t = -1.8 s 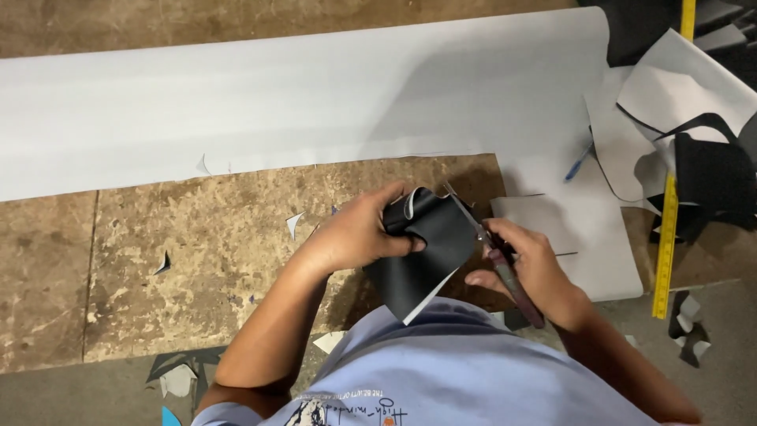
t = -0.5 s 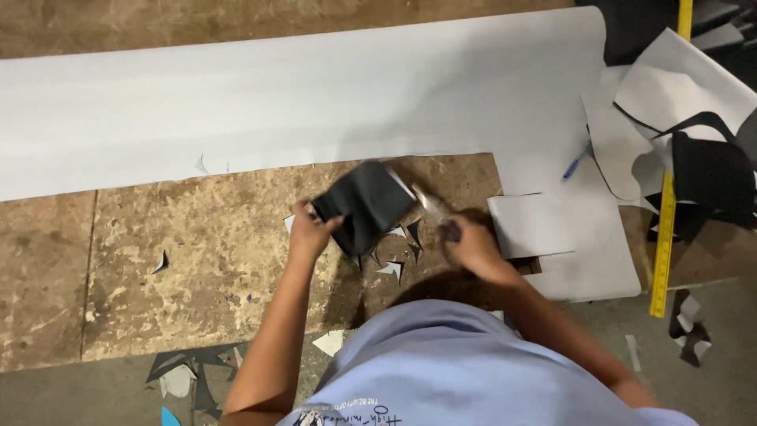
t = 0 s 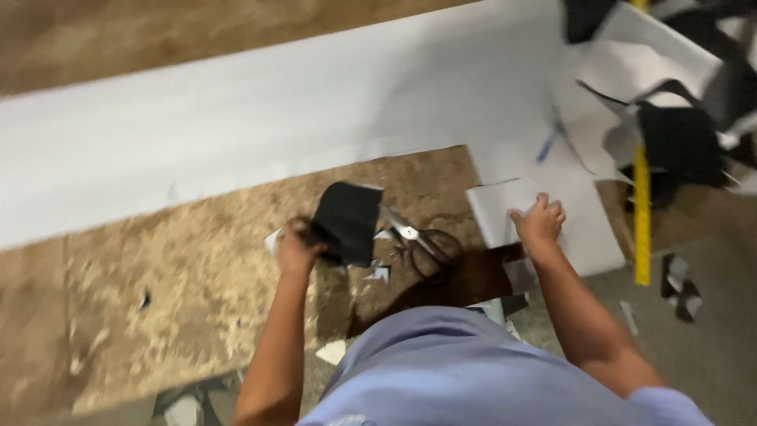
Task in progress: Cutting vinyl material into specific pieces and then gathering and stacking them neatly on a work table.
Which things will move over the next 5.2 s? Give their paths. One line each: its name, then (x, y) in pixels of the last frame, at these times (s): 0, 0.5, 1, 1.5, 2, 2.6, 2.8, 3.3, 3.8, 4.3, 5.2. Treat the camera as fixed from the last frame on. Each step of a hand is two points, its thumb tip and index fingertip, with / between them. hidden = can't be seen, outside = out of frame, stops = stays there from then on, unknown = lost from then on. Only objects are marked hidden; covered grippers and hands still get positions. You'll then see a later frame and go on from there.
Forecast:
rounded black vinyl strip: (347, 222) (336, 209) (407, 147) hidden hidden hidden hidden hidden hidden hidden hidden
rounded white-backed vinyl strip: (506, 211) (497, 203) (557, 170) (640, 128) (527, 164) (538, 181) (575, 169) (532, 231) (602, 219) (636, 78) (360, 214)
large black vinyl sheet: (585, 18) (585, 18) (585, 18) (585, 18) outside outside outside (433, 150) (397, 179) (338, 184) (322, 251)
left hand: (323, 247)/(292, 223) (325, 212)/(314, 210) (394, 155)/(386, 155) (536, 156)/(528, 148) (500, 180)/(472, 179) (514, 191)/(484, 177) (549, 187)/(524, 160) (519, 232)/(509, 192) (464, 179)/(445, 151) (264, 275)/(260, 275) (260, 348)/(238, 370)
right hand: (507, 211)/(534, 198) (506, 210)/(536, 202) (540, 180)/(543, 172) (624, 95)/(623, 87) (553, 16)/outside outside (518, 58)/(504, 55) (533, 201)/(505, 200) (666, 201)/(659, 191) (658, 52)/(658, 54) (447, 191)/(456, 172)

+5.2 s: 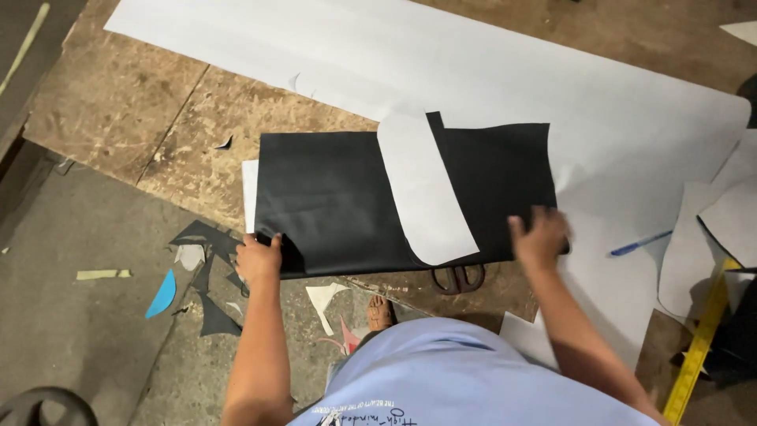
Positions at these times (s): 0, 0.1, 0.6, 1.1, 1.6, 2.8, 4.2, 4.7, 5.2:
large black vinyl sheet: (373, 199) (375, 198) (376, 194) (376, 206) (370, 199) (460, 179) (429, 183) stops
small black vinyl panel: outside outside outside outside outside outside (600, 260) (599, 311) (598, 331)
left hand: (279, 234)/(254, 238) (279, 225)/(257, 231) (246, 238)/(244, 245) (264, 268)/(257, 269) (252, 224)/(240, 222) (473, 222)/(466, 193) (679, 261)/(704, 260) (695, 302)/(728, 303) (673, 301)/(725, 308)
right hand: (511, 219)/(530, 209) (538, 222)/(569, 215) (549, 214)/(560, 214) (464, 228)/(480, 208) (437, 254)/(437, 235) (597, 289)/(598, 285) outside outside outside

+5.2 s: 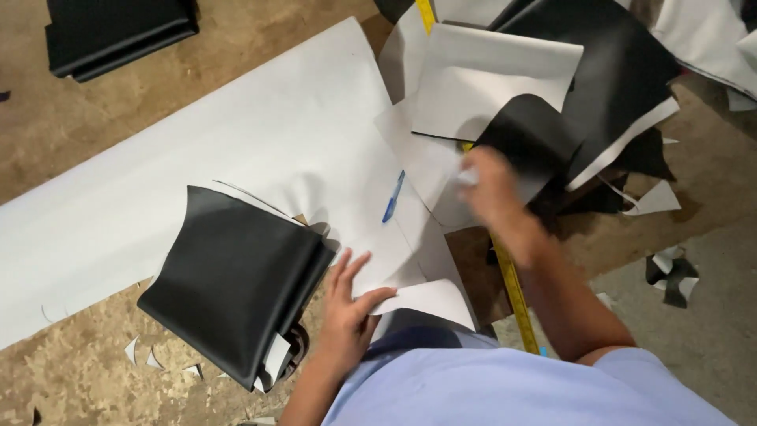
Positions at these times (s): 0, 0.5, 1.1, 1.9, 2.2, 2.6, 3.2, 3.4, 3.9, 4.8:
small black vinyl panel: (423, 303) (428, 313) (350, 301) (352, 310) (353, 304) (354, 298) (340, 311) (322, 322) hidden hidden
small white-backed vinyl panel: (526, 142) (391, 267) (409, 270) (416, 296) (414, 299) (419, 285) (408, 324) (377, 359) (267, 404) (388, 252)
folded white rectangular vinyl panel: (497, 80) (497, 86) (484, 85) (449, 11) (449, 11) (449, 11) (449, 11) (449, 11) hidden hidden
white vinyl panel with rounded corners: (426, 172) (426, 172) (426, 172) (463, 155) (579, 93) outside hidden hidden hidden hidden
folded black vinyl sheet: (615, 77) (615, 77) (615, 77) (615, 77) (615, 77) (615, 77) (552, 67) (580, 32) (195, 297) (195, 297)
left hand: (370, 309)/(393, 294) (360, 335)/(381, 313) (376, 339)/(394, 340) (396, 338)/(402, 323) (390, 339)/(385, 337) (392, 322)/(390, 315) (381, 354)/(381, 344) (348, 382)/(352, 364) outside/(226, 417) (345, 263)/(343, 247)
right hand: (462, 190)/(461, 174) (428, 153)/(426, 137) (490, 40)/(497, 29) (540, 139)/(555, 130) (647, 29)/(686, 5) outside (571, 77)/(570, 70) outside (268, 309)/(268, 287) (433, 299)/(435, 281)

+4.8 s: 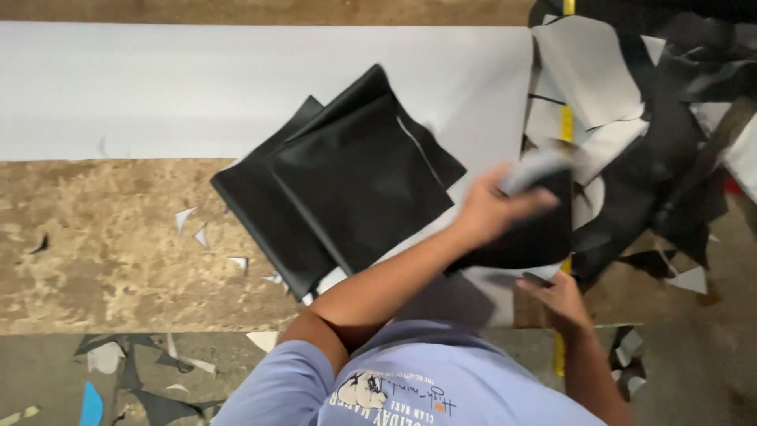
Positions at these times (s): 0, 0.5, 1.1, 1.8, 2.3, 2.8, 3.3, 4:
small white-backed vinyl panel: (526, 219) (671, 170) (433, 174) (434, 211) (443, 212) (666, 241) (646, 241) (333, 150)
folded black vinyl sheet: (367, 172) (367, 172) (367, 172) (367, 172) (367, 172) (371, 174) (364, 172) (240, 249)
left hand: (544, 197)/(533, 187) (677, 142)/(695, 108) (397, 154)/(381, 164) (425, 224)/(408, 227) (427, 251)/(411, 219) (403, 236)/(401, 210) (343, 200)/(338, 181) (215, 305)/(183, 316)
right hand: (519, 283)/(520, 270) (528, 235)/(534, 211) (487, 241)/(505, 214) (477, 236)/(483, 237) (471, 249)/(487, 235) (653, 246)/(680, 237) (691, 269)/(695, 240) (354, 135)/(378, 120)

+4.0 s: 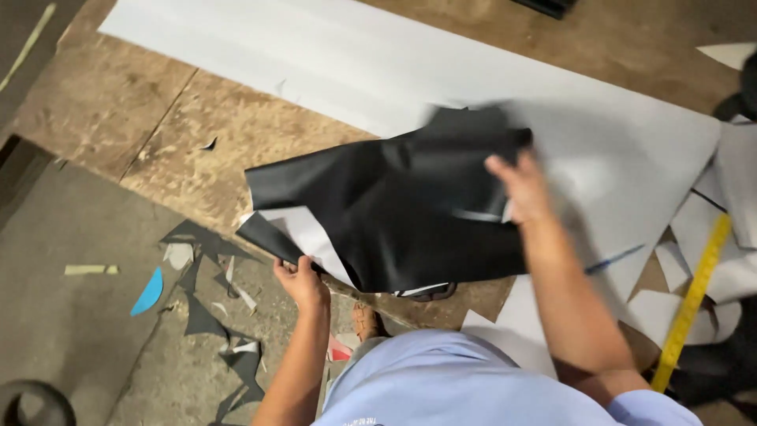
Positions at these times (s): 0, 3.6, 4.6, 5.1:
folded white rectangular vinyl panel: hidden (458, 218) (442, 227) hidden
folded black vinyl sheet: (373, 219) (546, 184) (539, 190) hidden
large curved white vinyl panel: hidden outside outside (458, 208)
left hand: (312, 256)/(282, 253) (428, 250)/(423, 253) (412, 284)/(411, 254) (417, 265)/(408, 257)
right hand: (497, 161)/(519, 155) (483, 305)/(466, 285) outside (445, 310)/(441, 296)

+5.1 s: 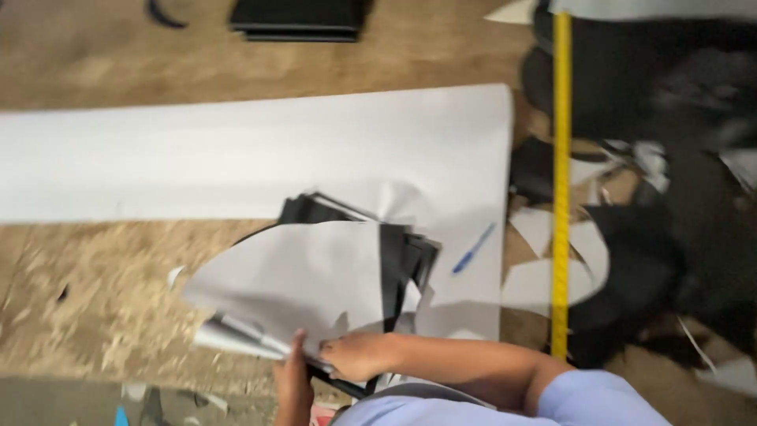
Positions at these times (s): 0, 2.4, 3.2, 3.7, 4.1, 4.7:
dark-handled scissors: hidden hidden hidden hidden (311, 338) (337, 340)
large curved white vinyl panel: (296, 275) outside (229, 106) (153, 273) (145, 316) (152, 323)
stack of folded black vinyl: (298, 18) (268, 35) (244, 125) (214, 237) (232, 242) (233, 241)
long white-backed vinyl roll: (272, 154) (272, 154) (367, 160) (289, 165) (265, 173) (265, 173)
left hand: (298, 336)/(295, 328) (286, 10)/(287, 23) unknown

